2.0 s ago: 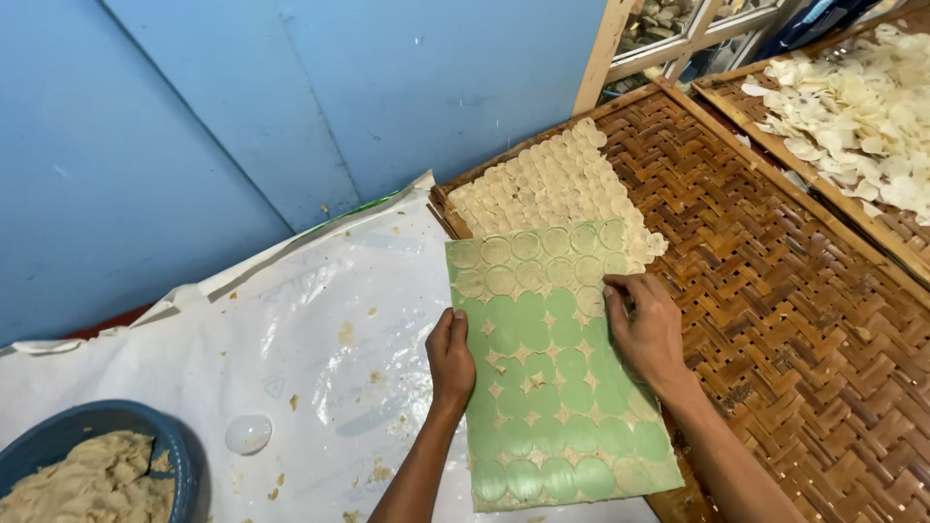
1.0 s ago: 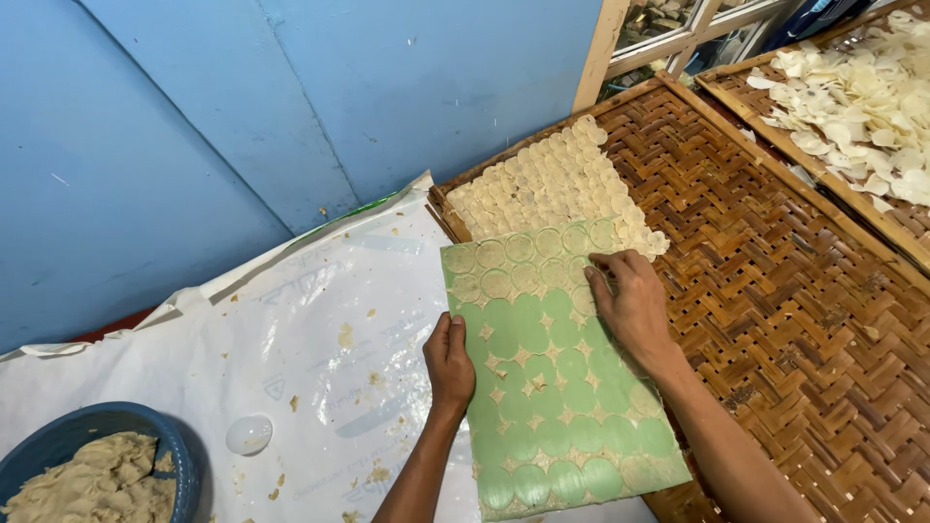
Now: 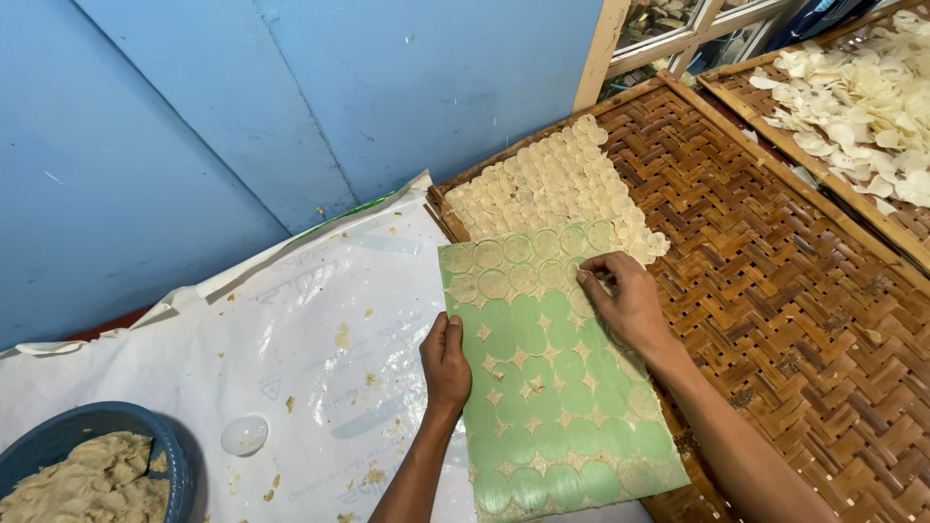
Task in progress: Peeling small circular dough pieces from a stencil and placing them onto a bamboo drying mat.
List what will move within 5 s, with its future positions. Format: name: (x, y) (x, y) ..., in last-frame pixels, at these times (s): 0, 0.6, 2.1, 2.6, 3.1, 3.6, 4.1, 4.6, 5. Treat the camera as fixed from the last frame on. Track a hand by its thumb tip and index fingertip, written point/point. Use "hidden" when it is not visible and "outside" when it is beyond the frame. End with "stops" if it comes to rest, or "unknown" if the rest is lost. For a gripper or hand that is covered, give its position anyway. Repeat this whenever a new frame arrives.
small round dough piece: (583, 275) (617, 217) (606, 145) (598, 128) stops
right hand: (580, 278)/(583, 269) (615, 221)/(614, 214) (625, 148)/(625, 143) (610, 141)/(612, 136) (624, 128)/(622, 116) (572, 270)/(568, 262) (562, 275)/(561, 265) (562, 275)/(563, 264) (571, 278)/(568, 268)

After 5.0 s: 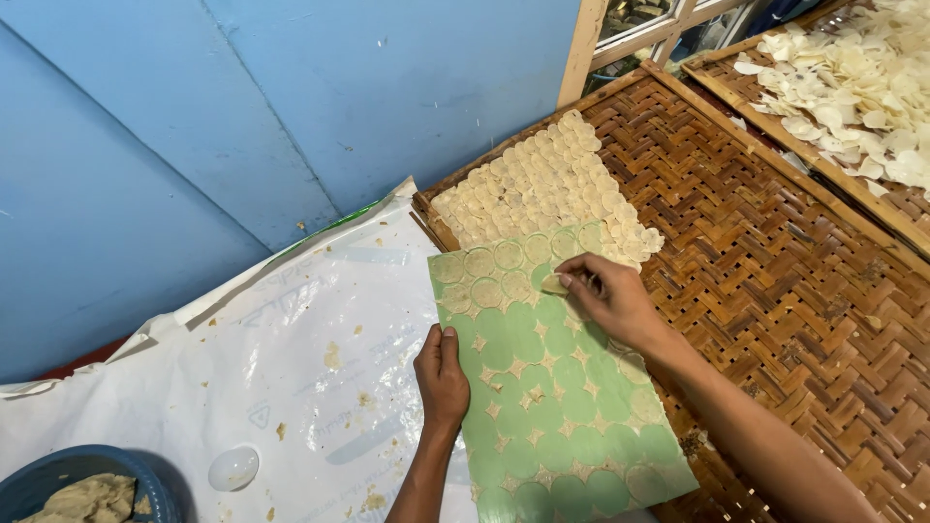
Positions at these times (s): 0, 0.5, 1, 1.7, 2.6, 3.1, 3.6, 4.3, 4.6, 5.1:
small round dough piece: (555, 285) (604, 178) (599, 145) (599, 145) (605, 160) stops
right hand: (563, 283)/(559, 273) (605, 185)/(604, 180) (605, 142)/(606, 139) (609, 144)/(607, 139) (575, 250)/(572, 238) (570, 248)/(575, 242) (566, 248)/(572, 242) (560, 249)/(564, 241) (562, 249)/(569, 239) (558, 253)/(561, 243)

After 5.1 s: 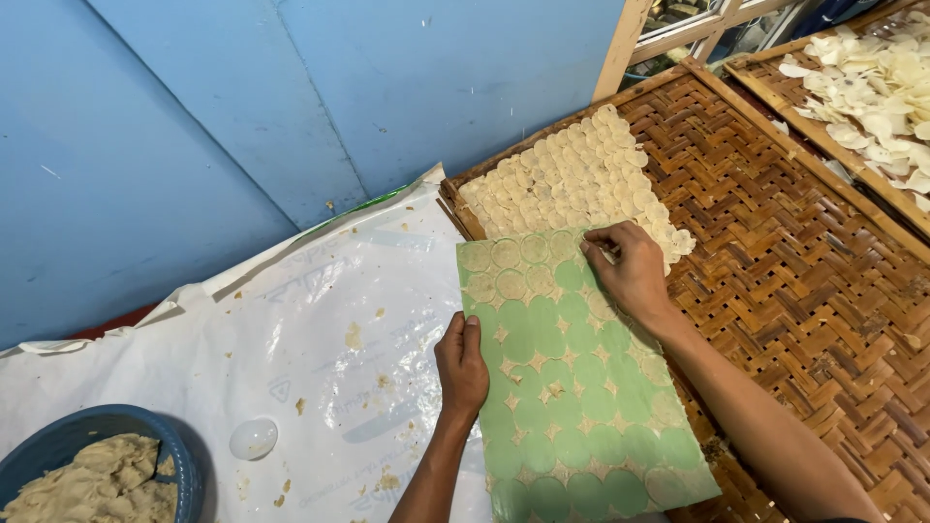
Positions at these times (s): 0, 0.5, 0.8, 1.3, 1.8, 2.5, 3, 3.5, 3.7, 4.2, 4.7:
small round dough piece: (586, 238) (590, 234) (590, 236) (593, 239) (645, 199) (650, 167) (646, 159) (649, 170) stops
right hand: (583, 249)/(587, 239) (597, 241)/(598, 223) (590, 247)/(591, 238) (591, 249)/(592, 243) (648, 199)/(651, 193) (658, 163)/(655, 159) (655, 165)/(653, 157) (665, 169)/(648, 161) stops

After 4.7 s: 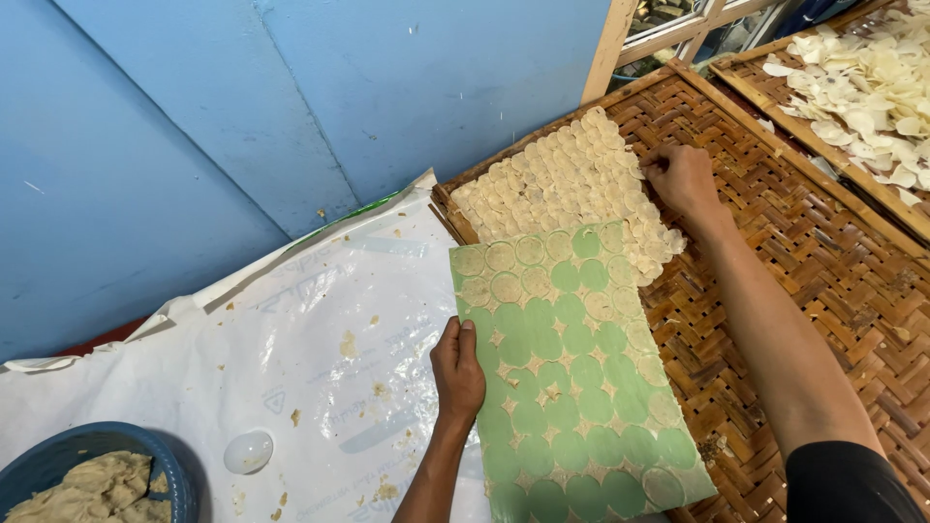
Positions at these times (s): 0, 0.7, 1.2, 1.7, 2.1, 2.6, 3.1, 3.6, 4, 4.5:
small round dough piece: (535, 280) (535, 280) (535, 280) (535, 280) (535, 280) (535, 280) (535, 283) (538, 286) (567, 277) (650, 200)
right hand: (651, 170)/(645, 167) (647, 161)/(652, 159) (657, 160)/(652, 154) (580, 256)/(575, 243) (566, 255)/(561, 240) (552, 283)/(547, 270) (544, 288)/(545, 276) (548, 293)/(546, 284) (577, 276)/(574, 263) (652, 208)/(650, 201)

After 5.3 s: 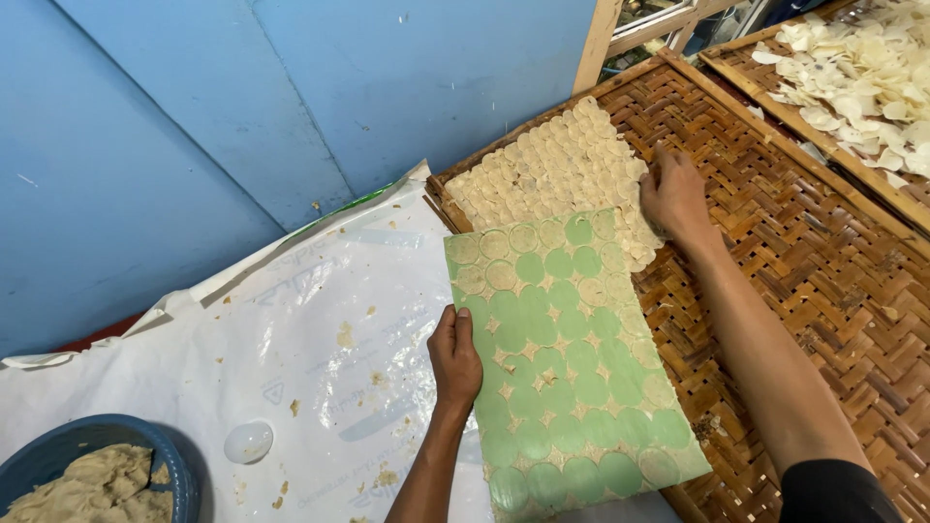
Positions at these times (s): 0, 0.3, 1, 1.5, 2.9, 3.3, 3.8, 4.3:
small round dough piece: (500, 273) (500, 273) (500, 273) (501, 279) (653, 180) stops
right hand: (644, 181)/(656, 152) (578, 245)/(578, 230) (513, 285)/(519, 276) (508, 289)/(512, 278) (661, 182)/(662, 175) (660, 178)/(658, 169) (665, 182)/(661, 168) (665, 156)/(680, 154)

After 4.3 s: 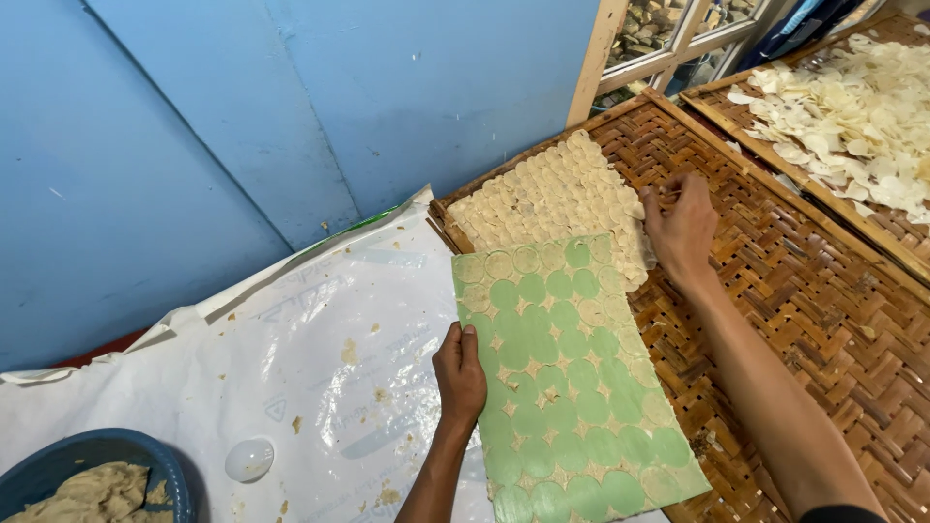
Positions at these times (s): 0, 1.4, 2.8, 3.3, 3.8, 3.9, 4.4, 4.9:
small round dough piece: (475, 296) (475, 296) (532, 297) (649, 257) (652, 223) stops
right hand: (652, 188)/(666, 186) (502, 318)/(503, 306) (538, 300)/(539, 286) (661, 257)/(657, 251) (656, 223)/(654, 217) (657, 222)/(655, 215) (653, 230)/(653, 224) (657, 222)/(654, 215)

